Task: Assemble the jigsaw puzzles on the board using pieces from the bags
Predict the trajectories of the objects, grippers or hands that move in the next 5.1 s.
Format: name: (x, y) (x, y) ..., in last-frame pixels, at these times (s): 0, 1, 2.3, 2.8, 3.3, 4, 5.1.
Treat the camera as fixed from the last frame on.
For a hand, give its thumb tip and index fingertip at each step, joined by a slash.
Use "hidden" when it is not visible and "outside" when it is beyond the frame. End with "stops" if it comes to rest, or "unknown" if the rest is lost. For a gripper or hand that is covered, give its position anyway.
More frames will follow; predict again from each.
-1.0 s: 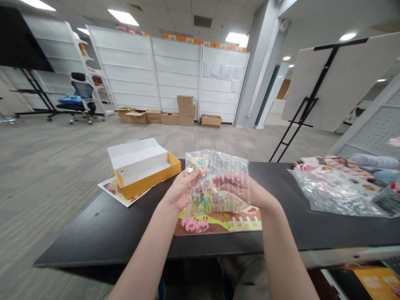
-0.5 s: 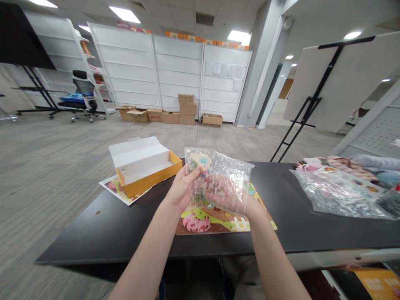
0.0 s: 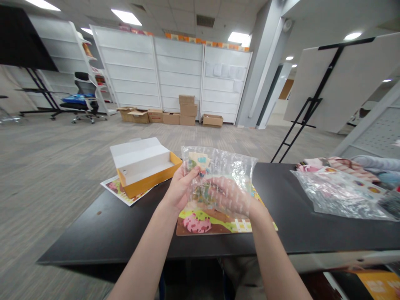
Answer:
clear plastic bag: (217, 180) (213, 172) (235, 193) (207, 175) (176, 147) (196, 154) hidden
cream puzzle piece with blue spot: (198, 159) (184, 157) (217, 169) (231, 162) (201, 190) hidden hidden
left hand: (203, 168)/(199, 167) (189, 164)/(189, 166) (217, 176)/(214, 171) (190, 162)/(185, 156) (162, 156)/(160, 154) (175, 157)/(173, 156) (212, 162)/(206, 155)
right hand: (211, 190)/(203, 185) (246, 186)/(243, 184) (221, 178)/(223, 175) (231, 169)/(233, 165) (205, 195)/(205, 189) (201, 202)/(202, 178) unknown

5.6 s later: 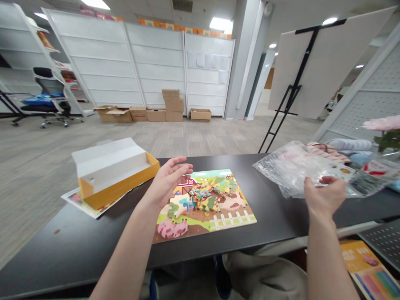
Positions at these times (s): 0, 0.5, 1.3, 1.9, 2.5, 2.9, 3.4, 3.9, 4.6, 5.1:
green and yellow puzzle piece: hidden hidden hidden hidden hidden hidden (223, 187) (220, 183) (233, 175) (245, 184)
left hand: (190, 167)/(186, 160) (186, 169)/(183, 164) (178, 220)/(187, 199) (181, 212)/(190, 194) (182, 215)/(193, 189) (182, 214)/(193, 190) (178, 216)/(188, 192) (170, 200)/(168, 188) (190, 201)/(189, 196) (209, 192)/(202, 186)
right hand: (311, 178)/(320, 176) (254, 175)/(254, 172) (248, 169)/(248, 171) (223, 169)/(222, 171) (222, 168)/(222, 170) (225, 169)/(224, 171) (220, 171)/(219, 174) (217, 187)/(219, 179) (230, 178)/(232, 173) (245, 183)/(248, 184)

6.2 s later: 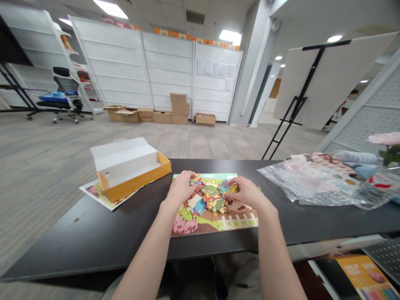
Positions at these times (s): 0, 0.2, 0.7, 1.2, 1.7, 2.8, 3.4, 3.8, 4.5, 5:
blue and yellow puzzle piece: (232, 187) (231, 187) (231, 187) (252, 177) (246, 178) stops
yellow multicolored puzzle piece: (196, 180) (196, 182) (198, 183) (195, 181) (178, 189) (151, 207) stops
teal green puzzle piece: hidden hidden hidden (227, 190) (227, 190) (227, 190) (228, 193) (257, 214) (259, 206) (267, 213)
dark multicolored puzzle piece: hidden hidden hidden hidden hidden hidden hidden (252, 207) (254, 205) (272, 202)
left hand: (197, 185)/(195, 179) (194, 186)/(196, 179) (198, 189)/(199, 181) (195, 185)/(196, 179) (181, 193)/(181, 184) (200, 201)/(205, 195) (212, 205)/(213, 201) (215, 203)/(212, 198) (221, 209)/(218, 197) (218, 212)/(217, 198)
right hand: (228, 194)/(227, 188) (228, 194)/(227, 188) (230, 194)/(226, 187) (252, 182)/(252, 179) (250, 182)/(247, 179) (231, 192)/(230, 183) (229, 185)/(232, 184) (250, 202)/(255, 201) (251, 214)/(251, 205) (274, 207)/(272, 201)

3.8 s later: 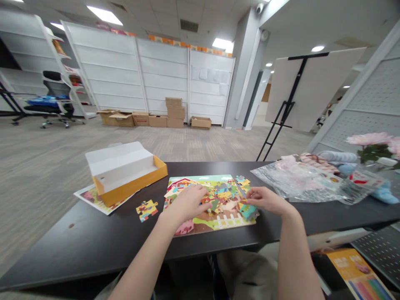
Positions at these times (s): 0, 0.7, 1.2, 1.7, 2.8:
teal green puzzle piece: (249, 212) (250, 204) (257, 209) stops
dark multicolored puzzle piece: (245, 207) (247, 205) (265, 201) (250, 202) hidden
left hand: (210, 204)/(207, 199) (216, 209)/(213, 198) (213, 212)/(212, 199) (239, 231)/(238, 222) (243, 227)/(243, 218)
right hand: (243, 202)/(248, 201) (244, 214)/(245, 204) (266, 206)/(265, 200) (247, 208)/(246, 202) (242, 210)/(249, 206)

